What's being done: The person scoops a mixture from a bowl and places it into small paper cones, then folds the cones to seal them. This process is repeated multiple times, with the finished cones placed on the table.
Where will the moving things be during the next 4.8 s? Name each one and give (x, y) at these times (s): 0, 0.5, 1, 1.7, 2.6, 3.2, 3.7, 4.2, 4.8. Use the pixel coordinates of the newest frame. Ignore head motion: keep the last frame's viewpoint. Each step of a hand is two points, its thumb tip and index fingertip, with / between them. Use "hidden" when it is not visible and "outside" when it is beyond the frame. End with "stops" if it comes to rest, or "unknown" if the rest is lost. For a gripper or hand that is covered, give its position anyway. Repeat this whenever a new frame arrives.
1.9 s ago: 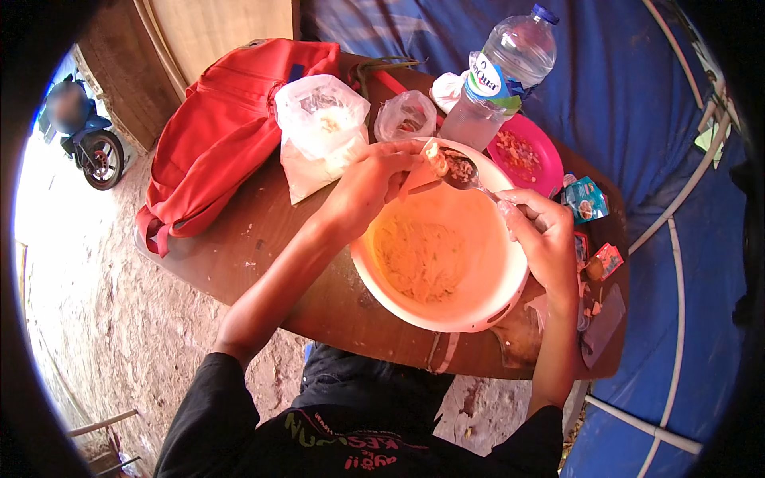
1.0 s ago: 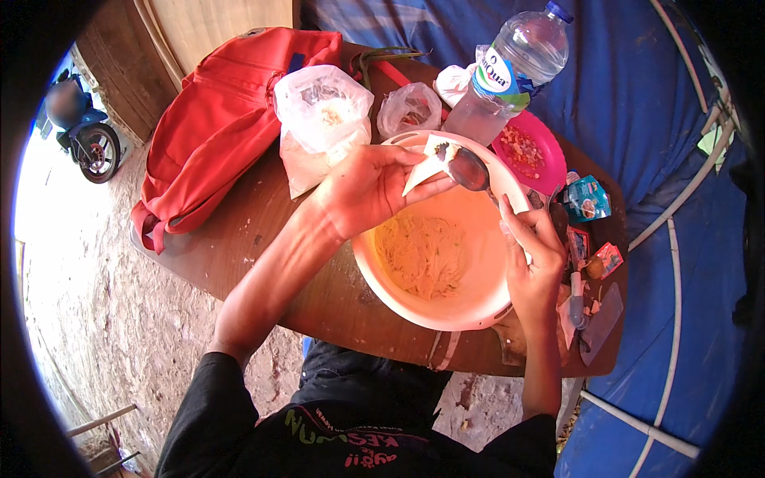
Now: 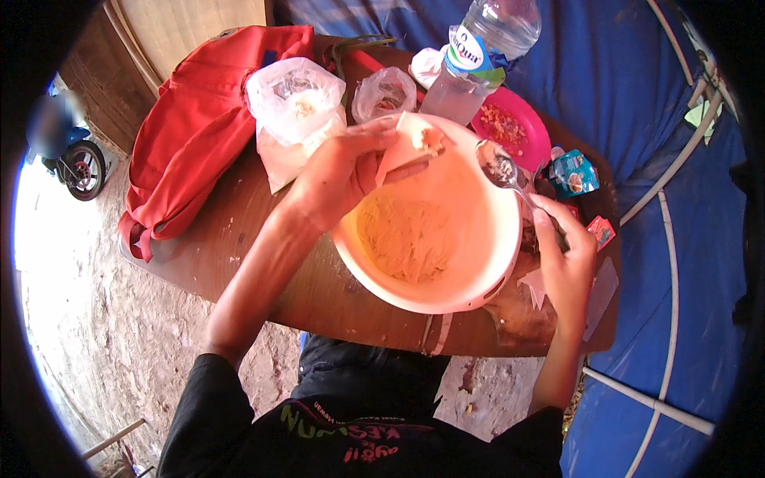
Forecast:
metal spoon: (524, 194) (463, 215) (461, 229) stops
knife with white and grey handle: (568, 251) (568, 251) (568, 251) (568, 251) (515, 266) (442, 255) (479, 230) (432, 265) (423, 263)
pale triangular wrapper: (412, 142) (412, 142) (453, 206) (422, 148) (384, 118) (378, 111) (367, 106) (363, 107) (356, 110)
left hand: (391, 132)/(416, 126) (394, 143)/(423, 129) (445, 198)/(466, 197) (401, 153)/(430, 137) (370, 119)/(395, 89) (366, 116)/(371, 80) (354, 106)/(368, 86) (349, 118)/(346, 85) (341, 122)/(337, 92)
right hand: (538, 215)/(535, 198) (472, 222)/(481, 208) (466, 207)/(469, 188) (582, 237)/(583, 228) (553, 302)/(560, 279) (481, 255)/(473, 247) (516, 238)/(502, 229) (470, 270)/(464, 260) (472, 263)/(455, 266)

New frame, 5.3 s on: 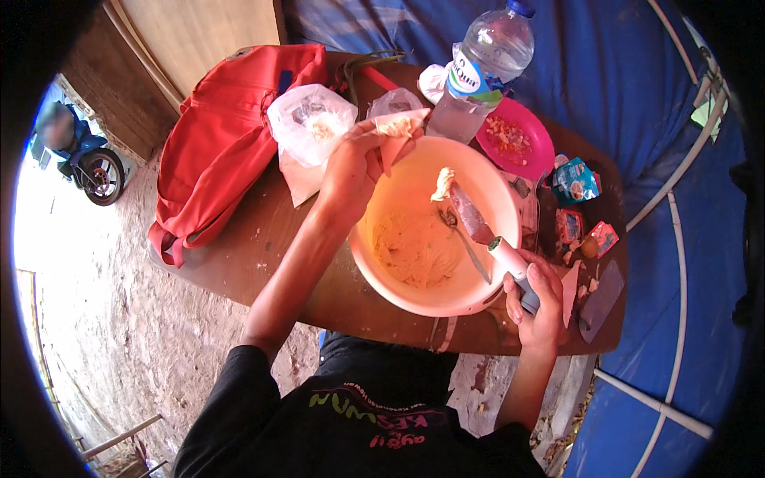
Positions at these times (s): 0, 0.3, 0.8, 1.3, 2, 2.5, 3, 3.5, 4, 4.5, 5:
knife with white and grey handle: (496, 245) (525, 221) (499, 221) (496, 242) (484, 280) (494, 289) (535, 289) (508, 266) stops
pale triangular wrapper: (398, 131) (445, 158) (445, 161) (450, 182) (437, 195) (455, 192) (464, 229) (464, 233) (459, 245) (455, 249) (446, 247)
left hand: (387, 136)/(409, 121) (436, 153)/(455, 143) (435, 159)/(448, 142) (442, 187)/(453, 177) (430, 216)/(439, 195) (446, 210)/(458, 190) (452, 221)/(468, 207) (450, 234)/(464, 211) (451, 247)/(471, 222) (434, 256)/(474, 226) (419, 240)/(465, 231)
right hand: (533, 265)/(511, 254) (556, 250)/(534, 232) (525, 251)/(521, 235) (503, 278)/(520, 258) (481, 318)/(496, 303) (488, 326)/(505, 314) (525, 310)/(542, 284) (504, 288)/(510, 251) (505, 284)/(512, 249) stops

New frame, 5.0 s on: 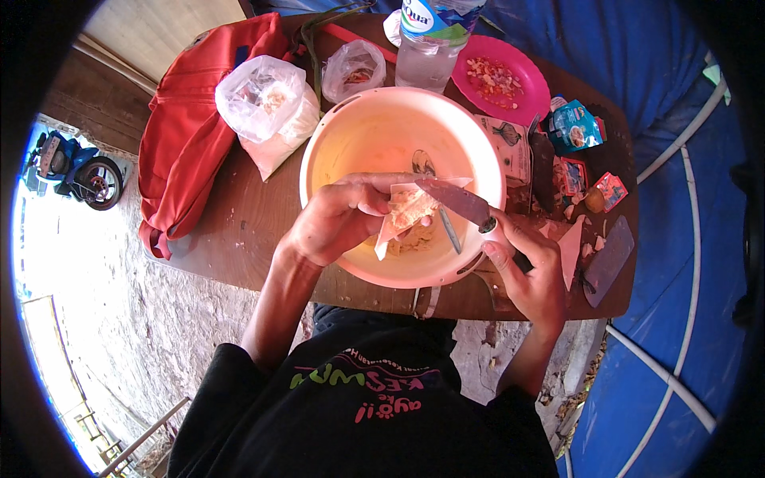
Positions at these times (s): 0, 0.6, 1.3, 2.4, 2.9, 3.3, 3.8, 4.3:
knife with white and grey handle: (489, 223) (498, 237) (559, 242) stops
pale triangular wrapper: (408, 212) (400, 225) (360, 174) (440, 201) (452, 213) (467, 224) (463, 238) (480, 241)
left hand: (372, 207)/(432, 190) (377, 211)/(432, 207) (340, 192)/(366, 155) (415, 202)/(433, 179) (423, 212)/(440, 194) (430, 215)/(446, 212) (427, 215)/(433, 228) (430, 227)/(437, 234)
right hand: (486, 245)/(490, 208) (499, 258)/(496, 222) (560, 257)/(549, 245) (518, 256)/(536, 235) (432, 246)/(463, 187) (448, 249)/(471, 201) (427, 249)/(456, 209) (435, 254)/(465, 219)

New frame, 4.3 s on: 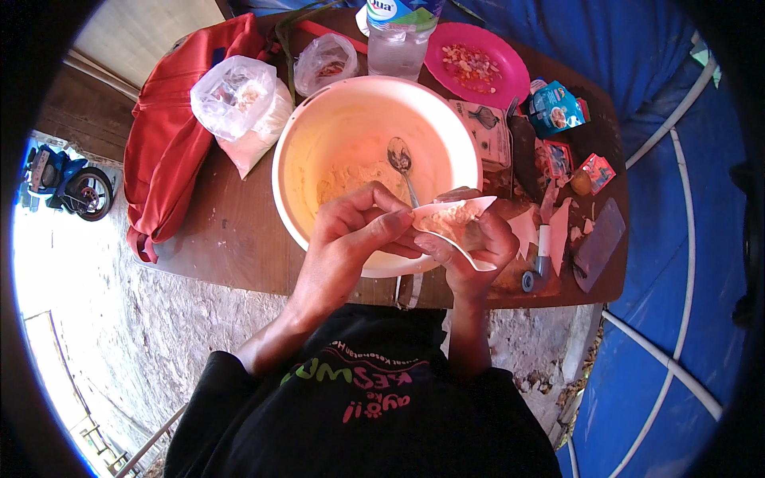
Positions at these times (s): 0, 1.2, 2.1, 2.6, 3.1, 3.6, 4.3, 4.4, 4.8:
pale triangular wrapper: (454, 225) (415, 215) (409, 213) (414, 216) (411, 201) (404, 201) (415, 193) (410, 192) (409, 198)
left hand: (399, 212)/(409, 220) (400, 239)/(404, 200) (397, 231)/(403, 198) (399, 231)/(407, 205) (394, 211)/(400, 193) (394, 206)/(399, 197) (396, 182)/(405, 179) (402, 187)/(409, 175) (416, 214)/(395, 156)
right hand: (409, 241)/(438, 203) (424, 233)/(436, 207) (418, 225)/(427, 208) (410, 235)/(421, 209) (404, 226)/(419, 195) (417, 211)/(420, 192) (447, 208)/(438, 201) (445, 209)/(436, 200) (447, 215)/(441, 205)

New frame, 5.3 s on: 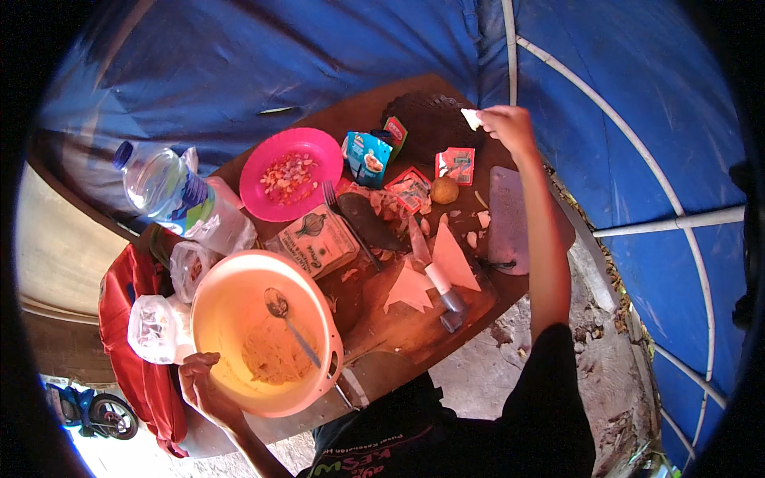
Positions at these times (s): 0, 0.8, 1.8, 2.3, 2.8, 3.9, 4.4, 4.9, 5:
knife with white and grey handle: (430, 266) (430, 266) (430, 266) (430, 267) (430, 267) (279, 348) (273, 339) (317, 316) (313, 321)
pale triangular wrapper: (409, 288) (409, 288) (408, 284) (322, 327) (207, 350) (192, 337) (179, 352) (194, 345) (203, 341)
left hand: (198, 372)/(204, 371) (212, 358)/(216, 358) (214, 345)/(229, 354) (241, 359)/(228, 326) (204, 351)/(205, 341) (198, 343)/(203, 333) (178, 356)/(180, 341) (189, 341)/(196, 333) (199, 338)/(207, 322)
right hand: (477, 114)/(477, 118) (473, 186)/(474, 177) (412, 284)/(416, 261) (357, 311)/(356, 304) (435, 289)/(454, 274) (286, 342)/(292, 329) (282, 329)/(289, 323) (335, 312)/(325, 308) (332, 318)/(320, 312)

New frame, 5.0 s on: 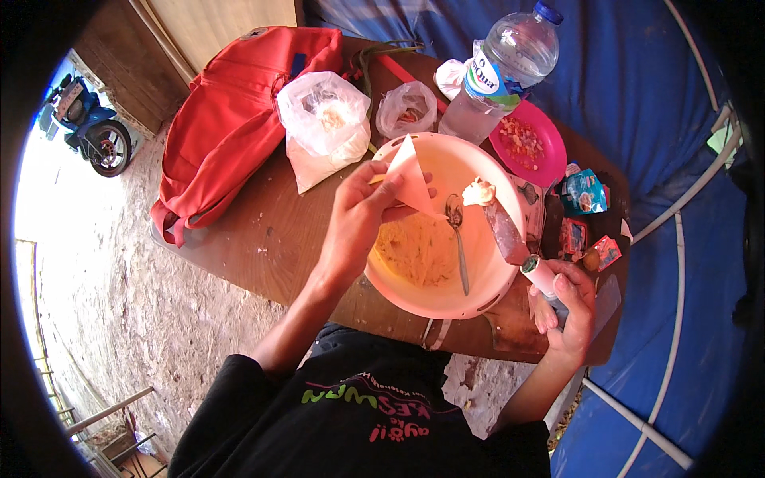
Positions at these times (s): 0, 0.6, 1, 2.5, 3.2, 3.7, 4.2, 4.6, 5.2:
knife with white and grey handle: (530, 264) (480, 240) (474, 260) (446, 261) (439, 268) (490, 262) (486, 257) (498, 266) (453, 284)
pale triangular wrapper: (410, 179) (427, 205) (433, 219) (378, 165) (361, 162) (409, 195) (411, 193) (394, 181) (377, 173)
left hand: (400, 172)/(410, 166) (408, 193)/(427, 186) (422, 211)/(436, 198) (368, 176)/(359, 134) (352, 174)/(342, 139) (392, 189)/(404, 169) (395, 196)/(405, 169) (375, 176)/(395, 154) (366, 191)/(374, 152)
right hand: (563, 278)/(541, 264) (507, 264)/(509, 250) (490, 299)/(496, 267) (469, 275)/(467, 259) (475, 277)/(462, 271) (509, 298)/(515, 267) (496, 293)/(502, 266) (513, 297)/(514, 270) (481, 285)/(471, 281)

